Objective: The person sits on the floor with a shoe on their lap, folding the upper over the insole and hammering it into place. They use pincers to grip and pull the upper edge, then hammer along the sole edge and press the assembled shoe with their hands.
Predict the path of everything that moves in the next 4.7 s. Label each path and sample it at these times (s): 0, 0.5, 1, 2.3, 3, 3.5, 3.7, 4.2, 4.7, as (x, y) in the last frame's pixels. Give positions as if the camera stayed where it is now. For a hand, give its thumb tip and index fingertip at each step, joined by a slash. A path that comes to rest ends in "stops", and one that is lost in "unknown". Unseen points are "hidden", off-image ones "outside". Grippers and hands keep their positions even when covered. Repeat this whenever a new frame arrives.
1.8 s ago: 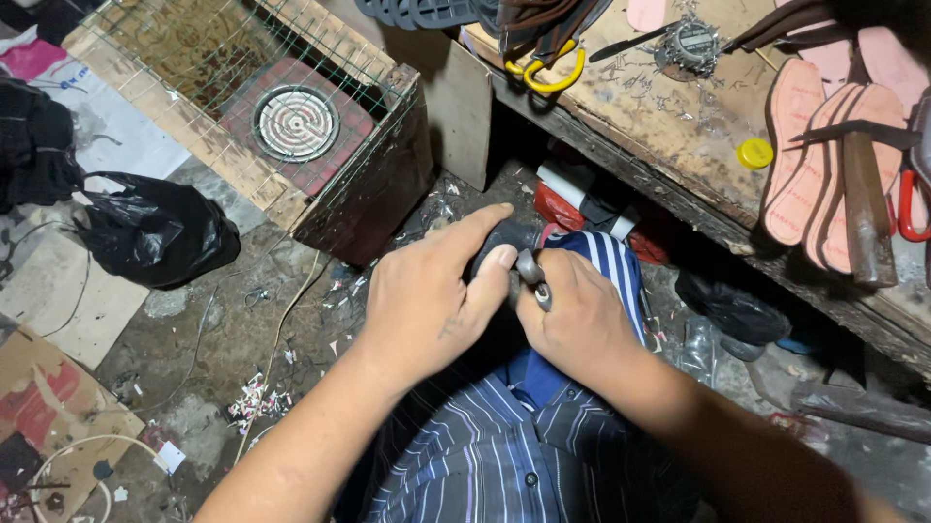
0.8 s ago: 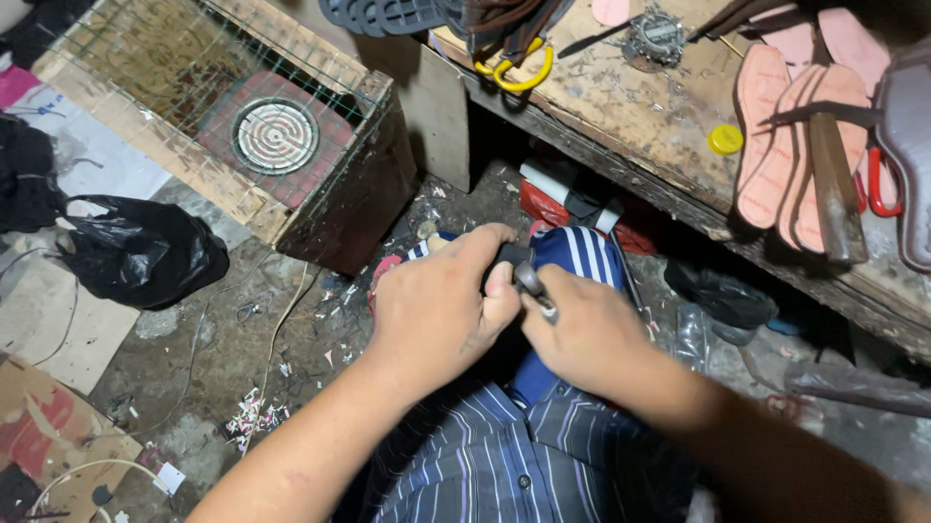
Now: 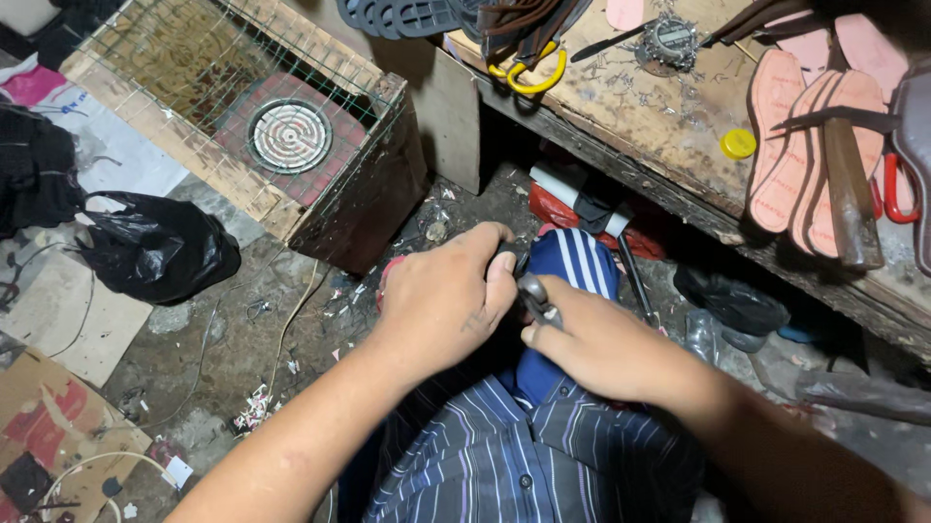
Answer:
black shoe on a last: (509, 264) (504, 258) (506, 284) (511, 304) (510, 300) (502, 301) (503, 298) (504, 294) (490, 291)
grey-handled metal pincers: (541, 305) (533, 292) (523, 326) (516, 336) (542, 390) (504, 364) (493, 375) (524, 363) (491, 357)
left hand: (507, 259)/(506, 242) (503, 263)/(502, 239) (496, 284)/(500, 259) (496, 300)/(514, 271) (495, 315)/(489, 278) (482, 299)/(497, 276) (480, 291)/(491, 269) (485, 302)/(489, 272) (466, 291)/(475, 271)
right hand: (532, 334)/(535, 316) (517, 303)/(533, 291) (522, 364)/(542, 336) (504, 364)/(526, 337) (510, 373)/(508, 384) (483, 372)/(498, 334) (470, 373)/(453, 385) (491, 354)/(494, 350) (474, 361)/(479, 331)

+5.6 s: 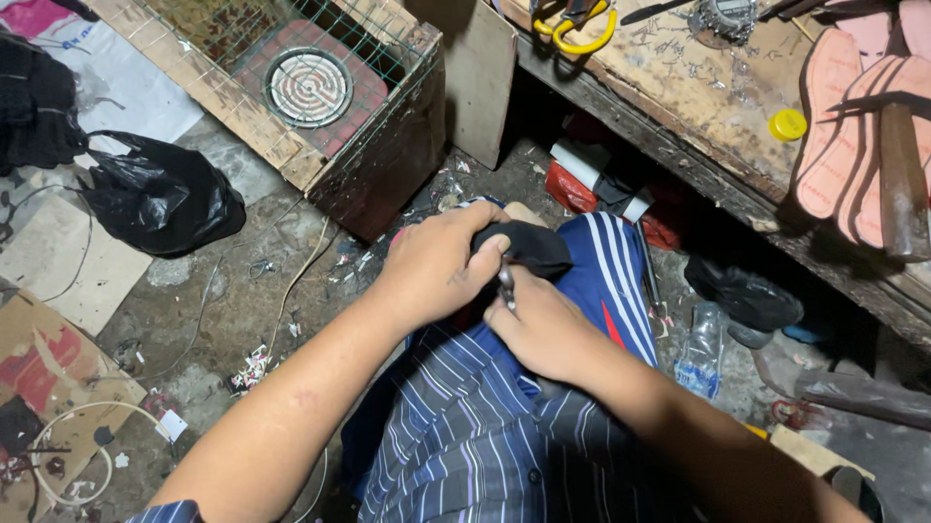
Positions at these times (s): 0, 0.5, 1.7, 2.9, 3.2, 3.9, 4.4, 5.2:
black shoe on a last: (521, 247) (517, 246) (504, 244) (499, 240) (510, 248) (544, 288) stops
grey-handled metal pincers: (508, 293) (545, 324) (498, 280) (541, 323) (616, 356) stops
wooden-handled hammer: (900, 171) (900, 171) (900, 171) (900, 171) (900, 171) (793, 224) (701, 239) (776, 275)
left hand: (500, 241)/(499, 223) (498, 248)/(498, 227) (490, 257)/(463, 243) (485, 254)/(446, 223) (492, 271)/(463, 242) (566, 167)/(589, 218) stops
right hand: (492, 309)/(496, 289) (520, 293)/(490, 302) (497, 293)/(513, 288) (536, 353)/(557, 323) (662, 353)/(674, 312) (757, 294)/(756, 289) (684, 307)/(684, 304) (653, 311)/(660, 314)

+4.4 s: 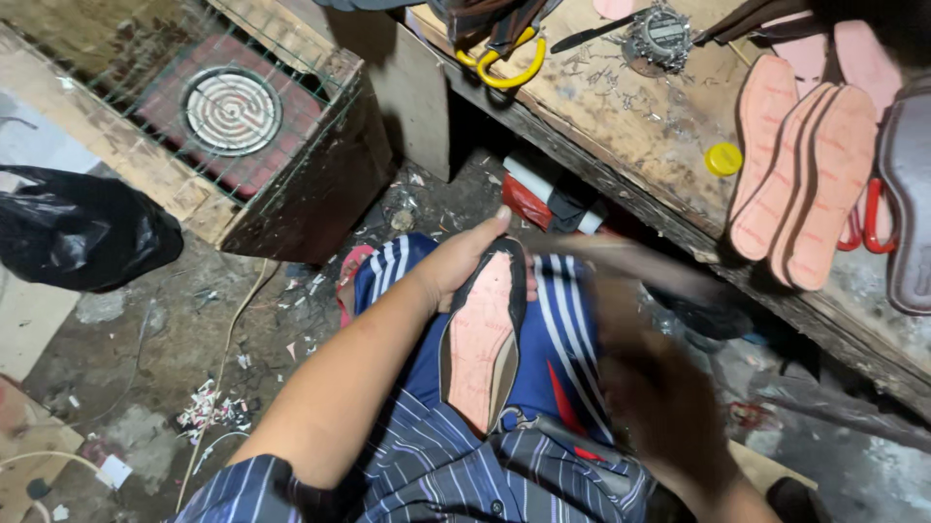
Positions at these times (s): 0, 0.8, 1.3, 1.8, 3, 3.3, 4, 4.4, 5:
black shoe on a last: (483, 334) (483, 334) (460, 346) (422, 304) (372, 273) (342, 265) (421, 331) (427, 354) (461, 379)
grey-handled metal pincers: (564, 440) (564, 440) (564, 440) (564, 440) (564, 440) (564, 440) (564, 440) (564, 440) (558, 414)
wooden-handled hammer: (623, 305) (699, 339) (842, 262) (595, 344) (843, 226) stops
left hand: (503, 210)/(529, 261) (504, 206)/(525, 258) (481, 304)/(499, 285) (450, 339)/(459, 286) (383, 290)/(355, 218) (341, 257)/(311, 220) (424, 294)/(406, 230) (425, 336)/(410, 235) (495, 390)/(471, 273)
right hand: (616, 362)/(619, 354) (589, 360)/(597, 360) (784, 301)/(770, 293) (590, 378)/(611, 294) (470, 306)/(477, 265) (448, 295)/(456, 242) (442, 336)/(442, 277) (478, 346)/(473, 280) (500, 321)/(503, 315)

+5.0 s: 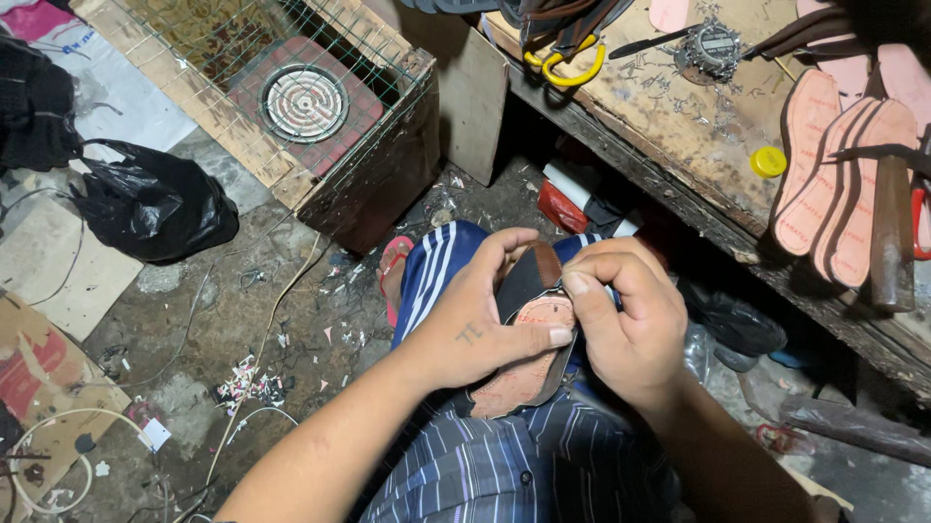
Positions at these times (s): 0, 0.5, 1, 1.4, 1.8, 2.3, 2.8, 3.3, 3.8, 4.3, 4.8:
black shoe on a last: (529, 327) (483, 283) (508, 292) (531, 325) (518, 276) (462, 212) (459, 248) (491, 298) (508, 258) (553, 298) (484, 300)
grey-handled metal pincers: (589, 389) (590, 388) (594, 377) (617, 410) (593, 345) (508, 242) (521, 333) (580, 371) (571, 319) (611, 359) (620, 359)
left hand: (562, 337)/(543, 237) (503, 324)/(471, 212) (525, 328)/(495, 233) (547, 353)/(523, 268) (533, 310)/(504, 214) (479, 225)/(445, 142) (470, 274)/(468, 188) (489, 337)/(527, 257) (516, 294)/(520, 187) (585, 281)/(601, 242) (589, 311)/(610, 274)
right hand: (570, 276)/(573, 271) (599, 408)/(610, 384) (606, 431)/(570, 364) (632, 464)/(632, 455) (578, 377)/(581, 345) (495, 262)/(505, 251) (543, 338)/(494, 319) (605, 397)/(560, 408) (550, 324)/(546, 311) (602, 331)/(572, 315) (612, 344)/(589, 346)

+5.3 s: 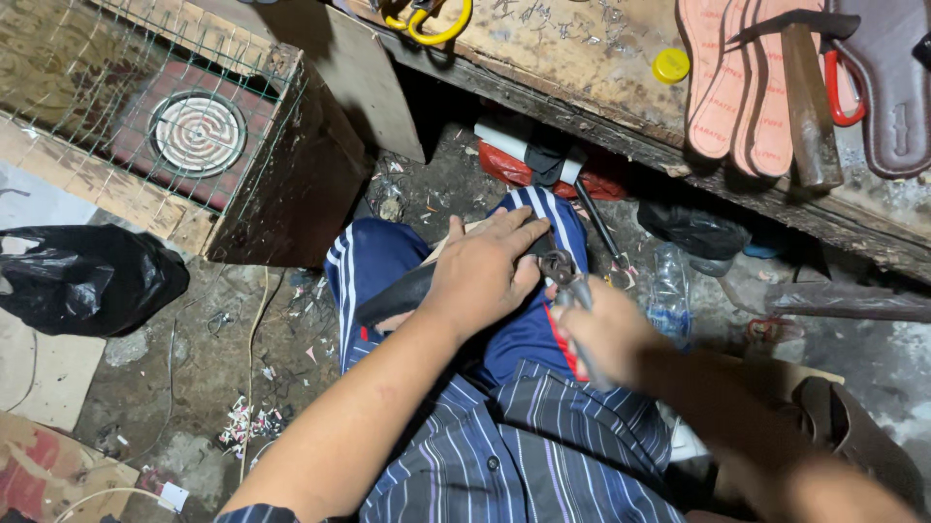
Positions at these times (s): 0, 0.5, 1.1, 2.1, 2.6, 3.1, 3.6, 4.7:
black shoe on a last: (419, 283) (492, 259) (493, 268) (433, 305) (442, 312) (447, 337) (488, 314) (475, 243)
grey-handled metal pincers: (576, 312) (565, 321) (583, 348) (534, 396) (534, 396) (534, 396) (534, 396) (526, 275)
left hand: (530, 268)/(543, 225) (532, 254)/(538, 208) (512, 270)/(510, 204) (426, 302)/(428, 257) (443, 325)/(438, 284) (478, 369)/(419, 316) (472, 336)/(486, 302) (482, 269)/(482, 223)
right hand: (559, 316)/(550, 308) (574, 307)/(538, 304) (563, 349)/(539, 319) (479, 269)/(476, 206) (484, 262)/(466, 219) (495, 310)/(488, 300) (558, 269)/(540, 240) (554, 295)/(550, 252)

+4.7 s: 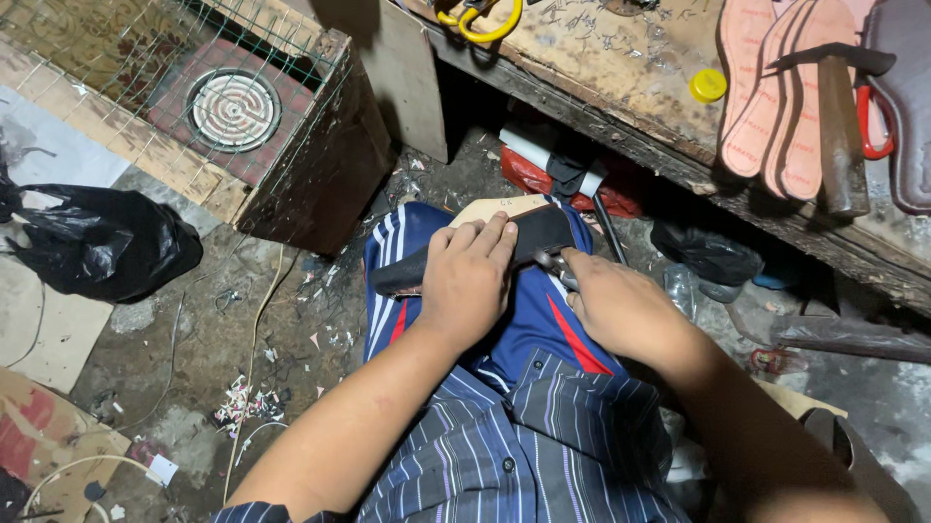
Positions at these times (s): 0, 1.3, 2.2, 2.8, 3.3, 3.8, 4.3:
black shoe on a last: (502, 240) (519, 241) (523, 206) (469, 234) (475, 237) (481, 228) (489, 226)
grey-handled metal pincers: (560, 270) (575, 276) (640, 269) (462, 304) (456, 314) (453, 294) (506, 274)
left hand: (506, 267)/(511, 221) (527, 228)/(516, 203) (559, 187)/(561, 115) (427, 279)/(427, 236) (425, 281)/(432, 243) (449, 252)/(441, 203) (455, 264)/(457, 215)
right hand: (573, 300)/(573, 258) (582, 307)/(585, 290) (609, 294)/(599, 267) (482, 322)/(484, 269) (489, 330)/(493, 302) (483, 307)/(495, 298) (529, 289)/(541, 265)

